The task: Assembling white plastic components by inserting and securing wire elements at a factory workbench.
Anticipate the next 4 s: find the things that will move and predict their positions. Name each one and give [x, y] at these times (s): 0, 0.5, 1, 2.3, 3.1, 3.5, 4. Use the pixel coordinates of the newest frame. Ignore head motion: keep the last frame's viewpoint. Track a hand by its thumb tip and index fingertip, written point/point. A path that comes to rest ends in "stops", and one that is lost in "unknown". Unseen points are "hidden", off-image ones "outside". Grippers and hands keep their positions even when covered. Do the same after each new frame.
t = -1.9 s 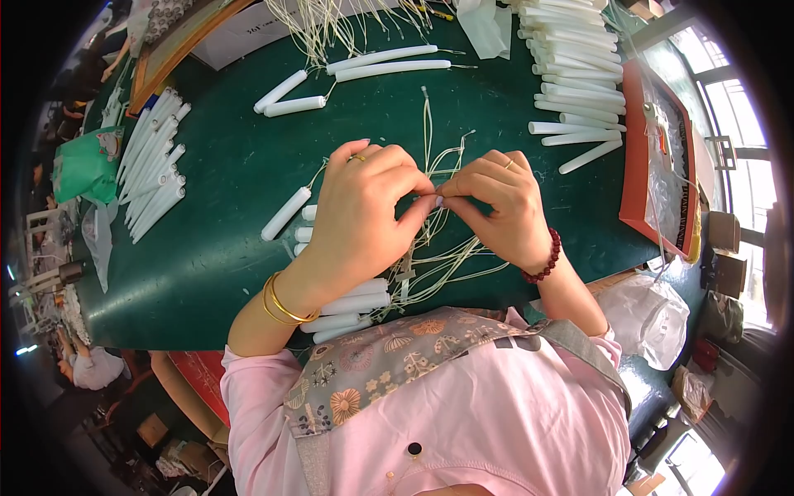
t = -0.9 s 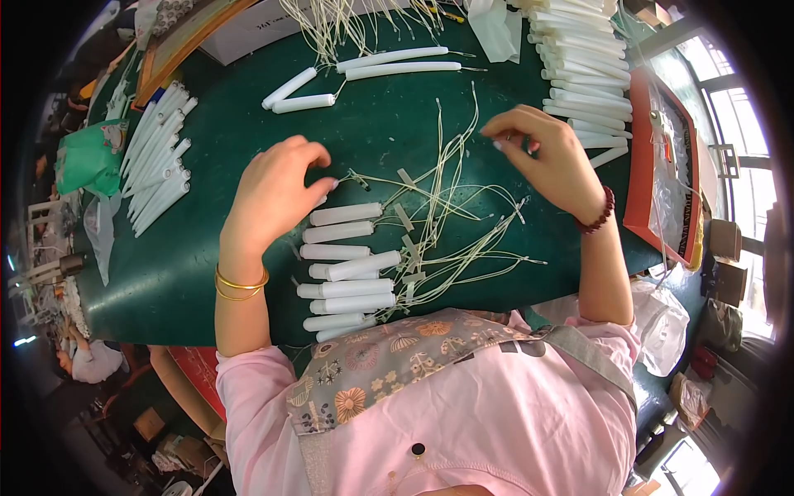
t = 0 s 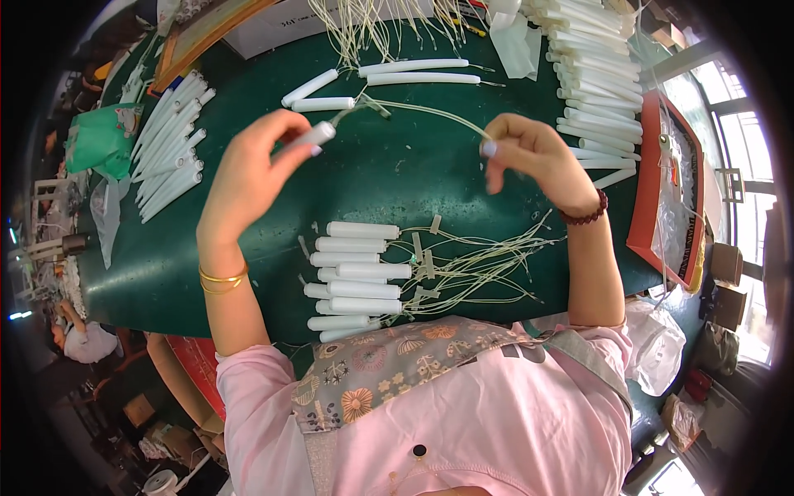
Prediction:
short white tube with wires: [308, 139] [293, 139] [289, 141] hidden [263, 159] [285, 143] [330, 130]
long white plastic tube: hidden hidden hidden [483, 131] [433, 126] [430, 123] [420, 103]
left hand: [317, 148]/[306, 136] [400, 144]/[406, 101] [417, 134]/[419, 130] [339, 128]/[351, 105] [341, 131]/[338, 124] [363, 136]/[364, 129] [328, 142]/[322, 120]
right hand: [484, 152]/[479, 161] [469, 127]/[446, 115] [509, 125]/[495, 90] [511, 142]/[509, 125] [483, 136]/[478, 120] [479, 135]/[474, 116] [462, 116]/[459, 102]

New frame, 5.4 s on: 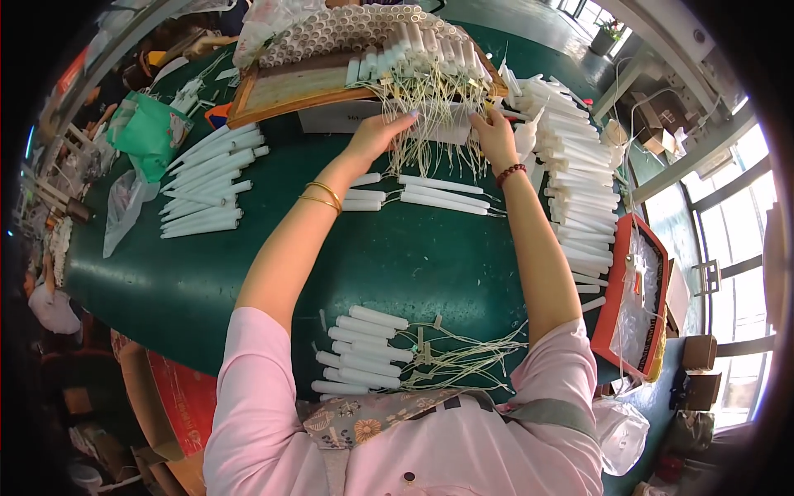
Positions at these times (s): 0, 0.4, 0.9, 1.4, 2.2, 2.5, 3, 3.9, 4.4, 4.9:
bundle of wired white tubes: [424, 84] [423, 87] [430, 83] [398, 69] [368, 74] [353, 74] [290, 90] [293, 101] stops
left hand: [411, 117]/[413, 125] [435, 111]/[442, 114] [467, 108]/[472, 116] [397, 90]/[406, 101] [387, 93]/[397, 105] [361, 93]/[371, 104] [285, 118]/[295, 129] [412, 263]/[417, 257] [374, 323]/[378, 309] [386, 261]/[392, 238]
right hand: [462, 114]/[476, 112] [464, 120]/[458, 125] [447, 144]/[467, 155] [492, 100]/[487, 77] [428, 85]/[439, 69] [419, 88]/[428, 63] [370, 96]/[355, 58] [572, 282]/[568, 272] [448, 332]/[455, 326] [481, 269]/[467, 258]

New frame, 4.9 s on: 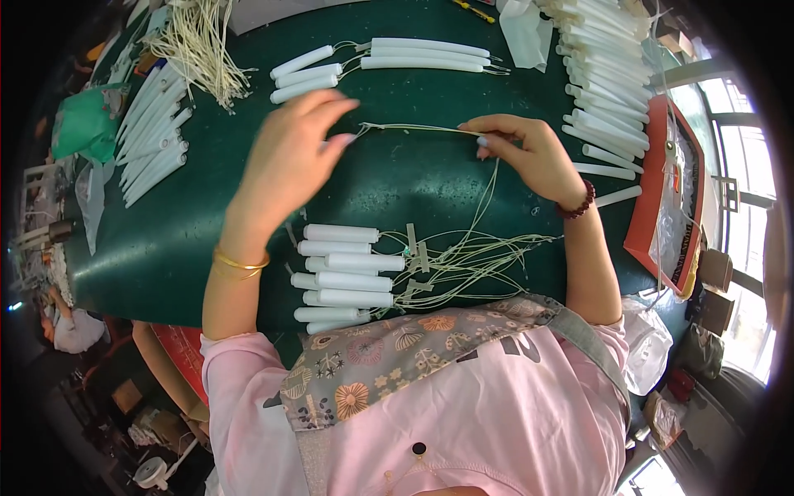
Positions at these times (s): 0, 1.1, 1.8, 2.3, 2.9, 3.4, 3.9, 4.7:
short white tube with wires: hidden [314, 151] [317, 147] [311, 149] [307, 150] [298, 152] [286, 151] [278, 156]
long white plastic tube: hidden hidden hidden hidden [599, 105] [556, 108] [468, 132] [471, 127]
left hand: [351, 145]/[353, 114] [496, 188]/[471, 171] [508, 161]/[512, 132] [480, 133]/[480, 126] [487, 92]/[485, 94] [483, 122]/[476, 99] [390, 145]/[396, 120] [372, 135]/[377, 125]
right hand: [486, 140]/[466, 127] [510, 156]/[508, 148] [525, 143]/[512, 122] [548, 114]/[546, 96] [637, 118]/[650, 103] [595, 113]/[597, 97] [502, 136]/[496, 117] [501, 138]/[501, 119]

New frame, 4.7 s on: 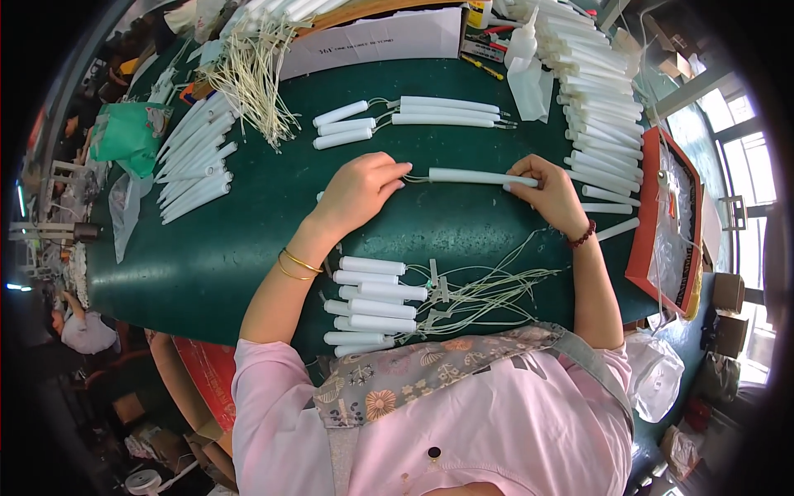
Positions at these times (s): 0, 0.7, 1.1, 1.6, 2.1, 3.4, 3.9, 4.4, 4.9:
short white tube with wires: [321, 196] [315, 197] [320, 196] [318, 198] [320, 192] [301, 193] [303, 191] [306, 189] [317, 185]
long white plastic tube: [484, 177] [474, 171] [479, 175] [487, 173] [461, 202] [585, 149] [465, 190] [486, 162] [550, 149]
left hand: [401, 183]/[405, 175] [395, 178]/[397, 172] [398, 178]/[402, 172] [400, 177]/[402, 173] [401, 181]/[401, 170] [375, 173]/[373, 170] [376, 161]/[373, 158] [382, 171]/[381, 167] [398, 164]/[393, 154]
right hand: [510, 185]/[509, 169] [508, 186]/[506, 167] [508, 182]/[505, 169] [515, 183]/[507, 165] [497, 207]/[498, 174] [572, 163]/[573, 151] [491, 177]/[490, 167] [507, 172]/[515, 164] [581, 158]/[577, 145]

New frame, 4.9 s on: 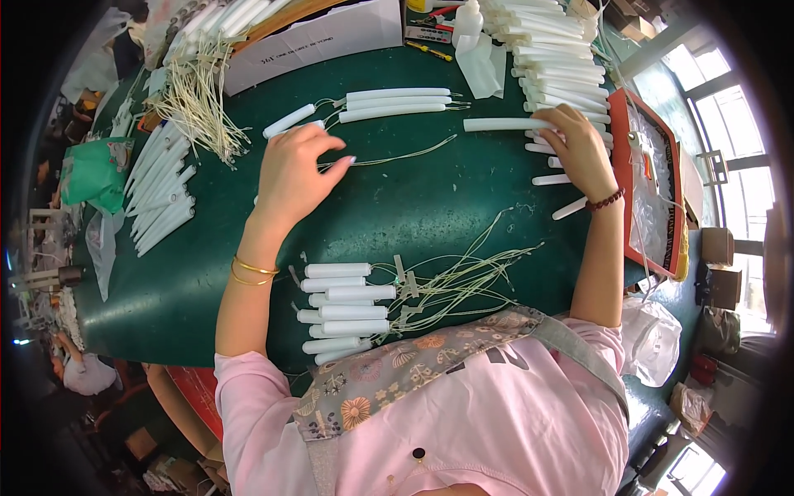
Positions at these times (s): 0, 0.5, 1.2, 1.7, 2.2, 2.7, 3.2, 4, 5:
short white tube with wires: [274, 196] [284, 191] [277, 193] [272, 195] [280, 190] [282, 189] [322, 185] [306, 99] [297, 106]
long white plastic tube: [510, 124] [512, 133] [421, 154] [429, 157] [428, 155] [425, 163] [422, 160] [378, 78] [383, 73]
short white tube with wires: [361, 293] [361, 293] [361, 293] [361, 293] [361, 293] [361, 293] [361, 293] [361, 293] [359, 263]
left hand: [351, 162]/[344, 152] [424, 159]/[421, 157] [323, 169]/[322, 152] [342, 168]/[341, 165] [352, 169]/[351, 166] [355, 175]/[354, 171] [339, 187]/[333, 170] [311, 106]/[305, 75] [342, 276]/[339, 253]
right hand: [544, 129]/[538, 115] [545, 135]/[540, 120] [463, 159]/[453, 140] [461, 158]/[460, 142] [460, 158]/[460, 149] [464, 166]/[461, 155] [460, 161]/[455, 149] [406, 79]/[406, 67] [425, 258]/[426, 245]

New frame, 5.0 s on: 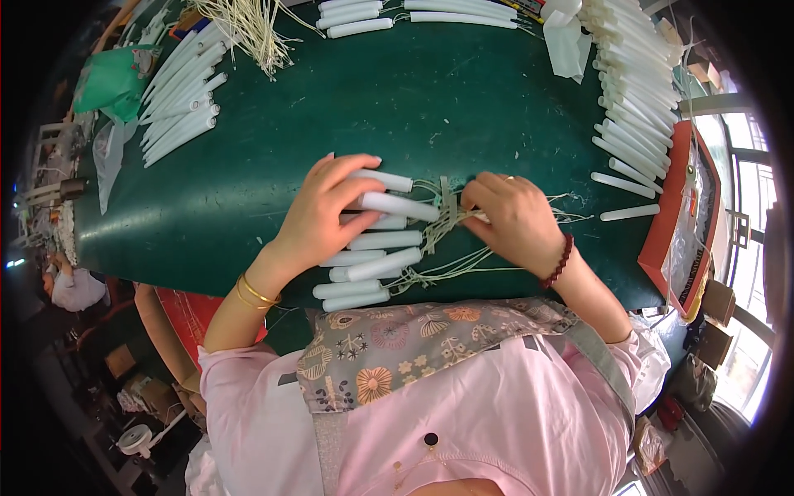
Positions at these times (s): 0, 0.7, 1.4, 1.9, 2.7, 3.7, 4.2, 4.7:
short white tube with wires: [398, 206] [390, 146] [344, 111] [341, 106] stops
left hand: [373, 216]/[376, 190] [394, 156]/[395, 132] [343, 117]/[350, 85] [483, 140]/[481, 134] [479, 105]/[473, 105] [491, 109]/[487, 104] [472, 104]/[472, 99] [478, 108]/[480, 105]
right hand: [468, 218]/[474, 205] [496, 180]/[510, 171] [520, 141]/[517, 146] [557, 170]/[546, 136] [526, 142]/[536, 163] [555, 107]/[549, 101] [572, 151]/[574, 136] [667, 145]/[681, 127]

